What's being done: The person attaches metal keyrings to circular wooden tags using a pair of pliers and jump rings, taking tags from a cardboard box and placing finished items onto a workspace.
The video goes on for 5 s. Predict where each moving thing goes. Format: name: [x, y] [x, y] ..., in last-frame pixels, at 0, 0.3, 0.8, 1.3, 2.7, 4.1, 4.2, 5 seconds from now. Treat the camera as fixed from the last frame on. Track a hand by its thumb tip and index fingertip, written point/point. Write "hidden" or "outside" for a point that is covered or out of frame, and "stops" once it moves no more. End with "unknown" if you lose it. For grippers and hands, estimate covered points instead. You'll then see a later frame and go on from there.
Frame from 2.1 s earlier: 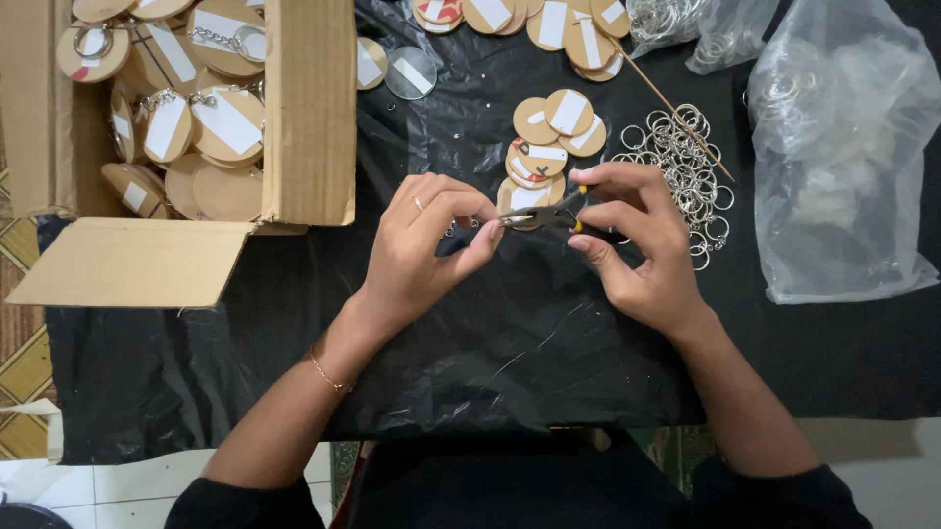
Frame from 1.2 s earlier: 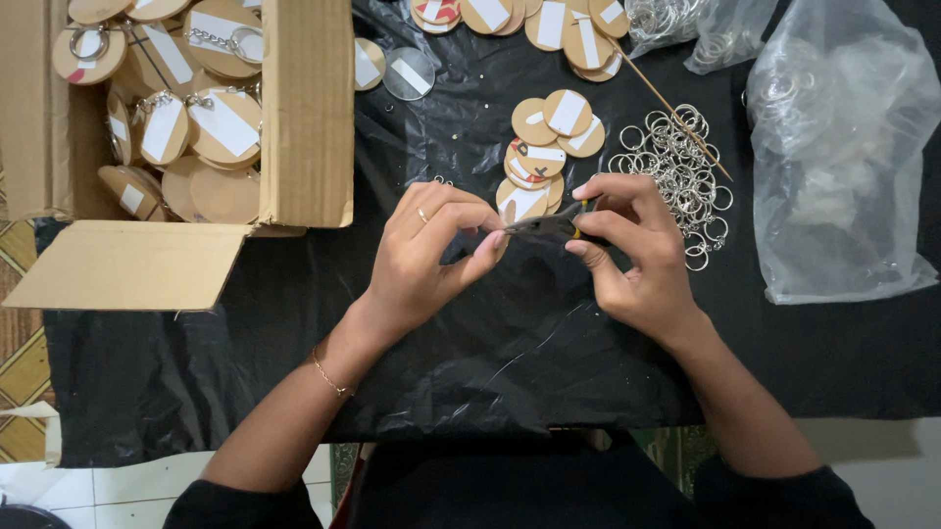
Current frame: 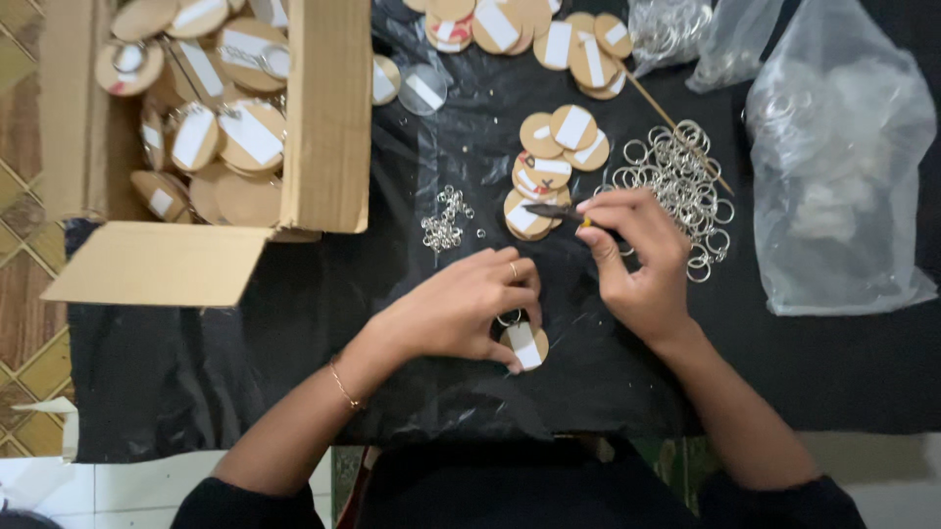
pliers with black and yellow handles: [573, 216] [569, 222] [566, 223] [561, 228] [512, 305] [519, 308] stops
round wooden tag with keyring attached: [525, 345] [528, 337] [434, 203] [149, 157] [152, 188] stops
round wooden tag with white label: [526, 215] [526, 215] [526, 215] [526, 215] [526, 215] [526, 215] [526, 215] [546, 209]
left hand: [519, 381]/[525, 317] [521, 363]/[535, 313] [432, 217]/[419, 199] [96, 153]/[127, 121] [480, 228]/[466, 230] [509, 232]/[513, 220] stops
right hand: [580, 222]/[581, 228] [577, 229]/[579, 230] [580, 232]/[576, 233] [577, 237]/[570, 238] [513, 321]/[535, 313] [543, 227]/[538, 219] [544, 225]/[539, 216] [575, 212]/[574, 203]

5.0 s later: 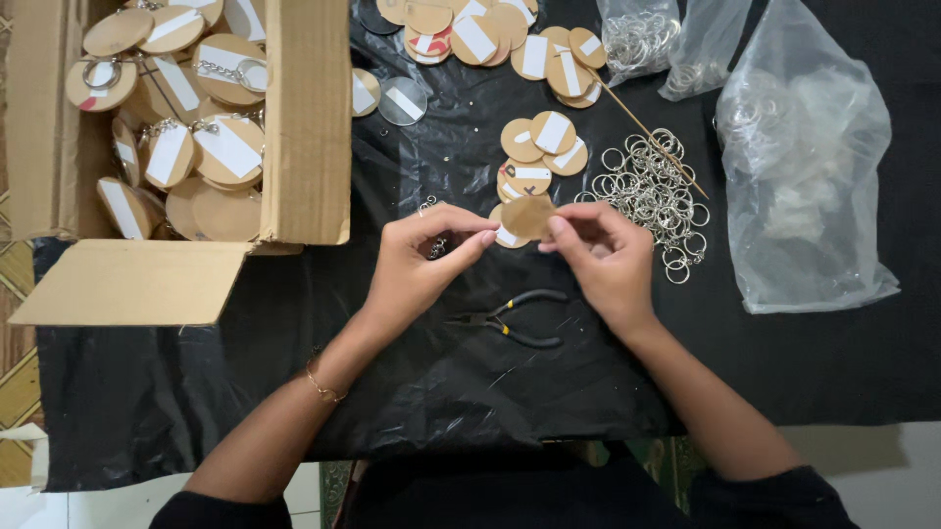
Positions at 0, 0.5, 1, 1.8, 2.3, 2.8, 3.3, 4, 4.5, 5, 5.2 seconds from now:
round wooden tag with white label: [528, 217] [532, 234] [532, 249] [532, 247] [532, 250] stops
small metal jump ring: [497, 229] [502, 236] [504, 240] stops
left hand: [494, 236]/[496, 226] [501, 245]/[499, 229] [503, 249]/[500, 233] [505, 252]/[500, 240] [507, 253]/[502, 240] [508, 263]/[505, 243] [508, 263]/[505, 243] [510, 258]/[506, 238] [515, 262]/[505, 235] [507, 257]/[503, 237] [508, 259]/[503, 246]
right hand: [556, 221]/[555, 211] [544, 253]/[558, 251] [535, 263]/[564, 265] [553, 264]/[570, 262] [549, 261]/[568, 259] [546, 259]/[567, 257] [550, 261]/[573, 261] [528, 269]/[559, 280] [532, 267]/[559, 281] [529, 266]/[557, 280] [538, 262]/[565, 273]

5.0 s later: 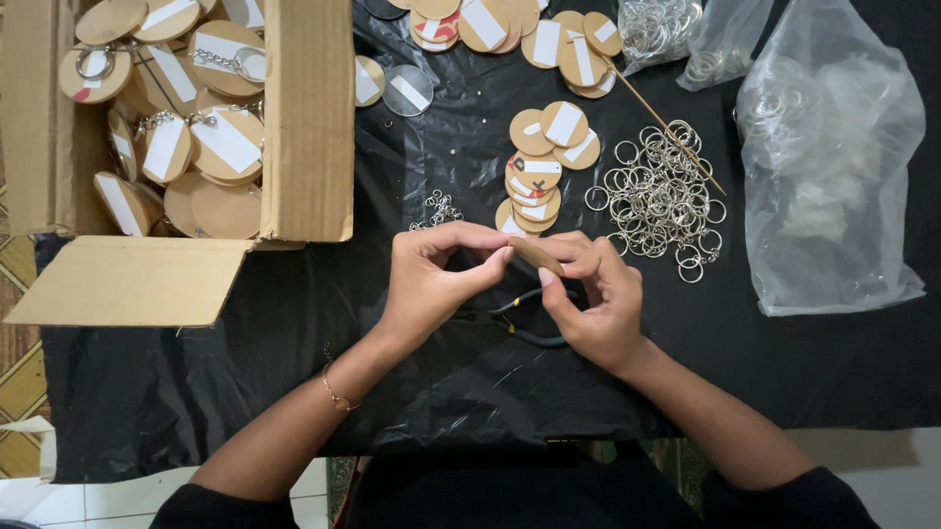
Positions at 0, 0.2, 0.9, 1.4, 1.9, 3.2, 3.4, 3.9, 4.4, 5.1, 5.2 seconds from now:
round wooden tag with white label: [537, 256] [538, 251] [536, 243] [498, 244] [503, 246] [512, 250] stops
tangled bunch of metal keyrings: hidden hidden hidden hidden [613, 217] [671, 207] [658, 221] [632, 236] [593, 237] stops
left hand: [514, 256]/[510, 235] [515, 258]/[510, 245] [501, 241]/[502, 240] [499, 232]/[499, 232] [504, 234]/[503, 235] [511, 243]/[508, 246] stops
right hand: [537, 267]/[566, 281] [546, 262]/[574, 273] [551, 251]/[546, 263] [621, 204]/[643, 187] [612, 206]/[617, 193] [717, 171]/[722, 176] [721, 169]/[724, 175] [715, 164]/[714, 170] [653, 179]/[659, 177] [615, 223]/[623, 219] [614, 216]/[624, 218]

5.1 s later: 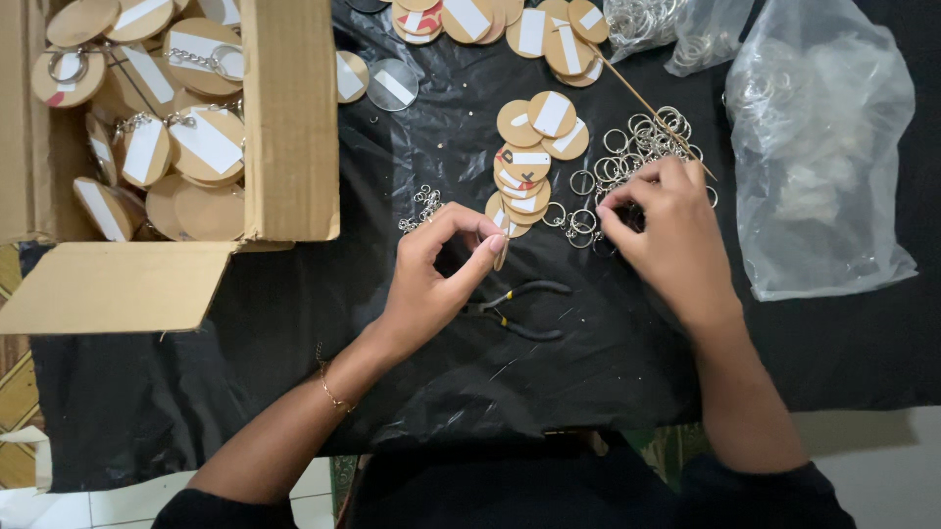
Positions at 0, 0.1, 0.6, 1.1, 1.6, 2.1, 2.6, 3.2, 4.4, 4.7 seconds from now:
pliers with black and yellow handles: [504, 309] [504, 309] [504, 309] [504, 309] [504, 309] [504, 309] [504, 309] [505, 309] [536, 217] [532, 219]
round wooden tag with white label: [501, 245] [502, 245] [503, 246] [515, 259] [518, 263] [512, 258] [487, 237] [467, 209] [466, 215] [468, 217]
metal keyring with short chain: hidden hidden [604, 199] [558, 236] [545, 243] [547, 238] [509, 249] hidden hidden hidden
small metal jump ring: hidden hidden hidden [521, 247] [521, 250] [517, 246] [490, 226] [458, 203] [467, 209] [469, 212]
left hand: [502, 238]/[501, 236] [502, 239]/[502, 234] [504, 242]/[502, 237] [517, 255]/[514, 250] [522, 257]/[517, 254] [516, 253]/[513, 248] [482, 222]/[485, 222] [451, 200]/[456, 193] [464, 204]/[464, 199] [466, 208]/[466, 203]
right hand: [605, 212]/[612, 208] [603, 205]/[614, 207] [624, 190]/[624, 188] [581, 233]/[577, 226] [562, 238]/[560, 233] [566, 235]/[564, 230] [531, 252]/[534, 243] [515, 330]/[539, 315] [540, 243]/[546, 234] [533, 247]/[543, 235]

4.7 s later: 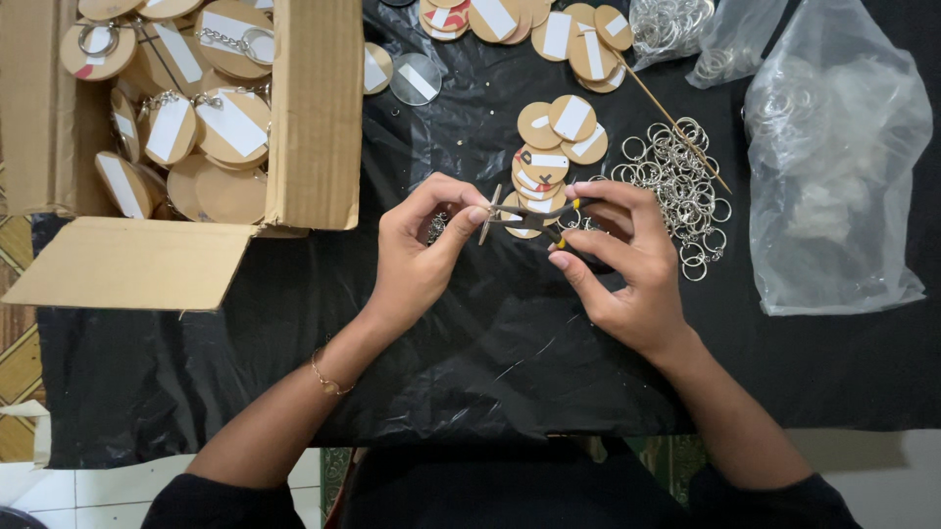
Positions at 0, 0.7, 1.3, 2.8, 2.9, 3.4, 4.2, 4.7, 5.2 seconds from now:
pliers with black and yellow handles: [556, 220] [556, 225] [553, 228] [559, 221] [559, 220] [567, 225] [561, 228] [546, 232] [500, 291]
round wooden tag with white label: [490, 215] [494, 223] [492, 227] [497, 230] [498, 230] [496, 224] [156, 156] [192, 190] [195, 188]
left hand: [488, 205]/[489, 201] [491, 212]/[493, 209] [491, 211]/[494, 209] [492, 211]/[494, 210] [488, 209]/[491, 207] [487, 206]/[487, 204] [88, 139]/[91, 155] [135, 167]/[129, 187] [445, 205]/[438, 218]
right hand: [553, 248]/[564, 237] [556, 244]/[566, 236] [552, 251]/[559, 242] [556, 240]/[567, 237] [554, 238]/[565, 235] [568, 241]/[571, 240] [561, 251]/[564, 249] [545, 256]/[550, 255] [509, 311]/[519, 303]

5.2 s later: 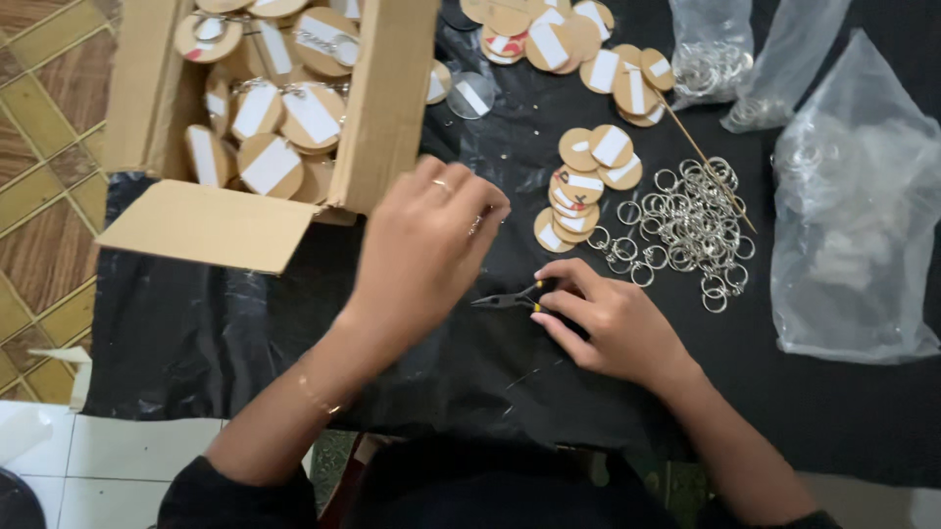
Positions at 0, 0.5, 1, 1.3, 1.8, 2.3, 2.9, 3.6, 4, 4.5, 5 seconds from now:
round wooden tag with white label: [610, 145] [610, 145] [610, 145] [610, 145] [610, 145] [610, 145] [610, 145] [575, 151] [539, 229] [553, 253] [557, 262]
small metal jump ring: hidden hidden [530, 209] [529, 209] [566, 261] [576, 271] [561, 291] [575, 285] [604, 258] [595, 253] [594, 255]
left hand: [500, 204]/[492, 215] [499, 217]/[496, 215] [527, 217]/[528, 208] [527, 215]/[525, 193] [564, 266]/[572, 247] [529, 236]/[539, 229] [615, 179]/[652, 124] [585, 143]/[578, 128] [569, 223]/[567, 210] [558, 247]/[568, 253] [571, 260]/[566, 260]
right hand: [539, 315]/[548, 309] [544, 315]/[551, 309] [542, 314]/[551, 308] [539, 315]/[545, 304] [572, 264]/[569, 259] [578, 271]/[583, 275] [560, 293]/[565, 294] [572, 292]/[579, 293] [607, 260]/[608, 263] [603, 255]/[604, 256] [603, 246]/[600, 252]

